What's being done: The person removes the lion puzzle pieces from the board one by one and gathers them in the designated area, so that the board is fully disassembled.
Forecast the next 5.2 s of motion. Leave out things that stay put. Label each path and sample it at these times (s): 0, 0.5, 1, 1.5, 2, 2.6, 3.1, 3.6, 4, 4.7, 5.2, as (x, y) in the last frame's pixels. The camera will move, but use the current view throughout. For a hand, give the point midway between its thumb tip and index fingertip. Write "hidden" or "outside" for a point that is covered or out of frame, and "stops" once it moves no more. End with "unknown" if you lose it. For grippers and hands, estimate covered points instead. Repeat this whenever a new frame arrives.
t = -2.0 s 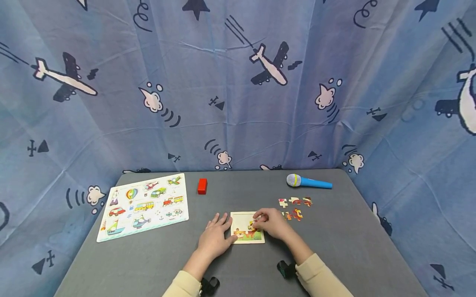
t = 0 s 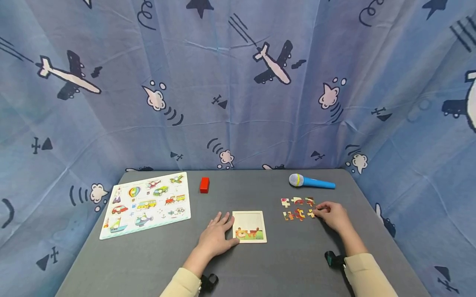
orange and green corner puzzle piece: (241, 233) (241, 233) (241, 233) (241, 233) (241, 233) (241, 233) (241, 233) (241, 234) (243, 232) (275, 223) (290, 228)
right hand: (323, 210) (319, 207) (303, 204) (283, 208) (265, 217) (250, 231) (248, 234) (248, 232) (250, 226) (282, 217) (296, 221)

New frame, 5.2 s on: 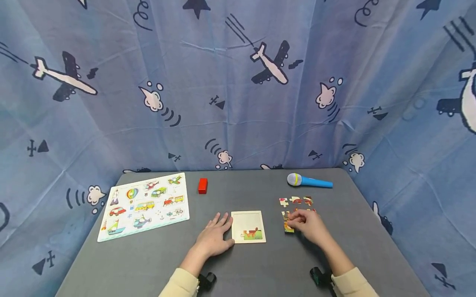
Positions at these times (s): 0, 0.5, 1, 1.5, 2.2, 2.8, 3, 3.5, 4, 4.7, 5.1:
green and orange edge puzzle piece: (248, 235) (248, 235) (248, 235) (248, 235) (248, 235) (248, 235) (247, 236) (248, 235) (247, 235) (277, 224) (295, 224)
right hand: (295, 221) (297, 224) (295, 227) (294, 224) (269, 222) (257, 228) (256, 231) (256, 234) (257, 232) (284, 219) (303, 219)

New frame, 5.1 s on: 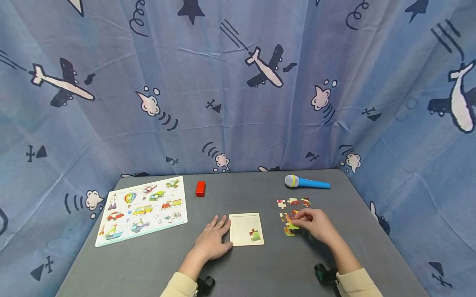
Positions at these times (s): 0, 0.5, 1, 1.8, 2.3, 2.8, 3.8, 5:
green and orange edge puzzle piece: (292, 225) (303, 229) stops
green and red corner puzzle piece: (254, 235) (254, 235) (254, 235) (254, 235) (254, 236) (255, 233) (272, 225) (316, 226)
right hand: (301, 220) (310, 225) (309, 225) (286, 224) (263, 230) (261, 234) (279, 222) (324, 222)

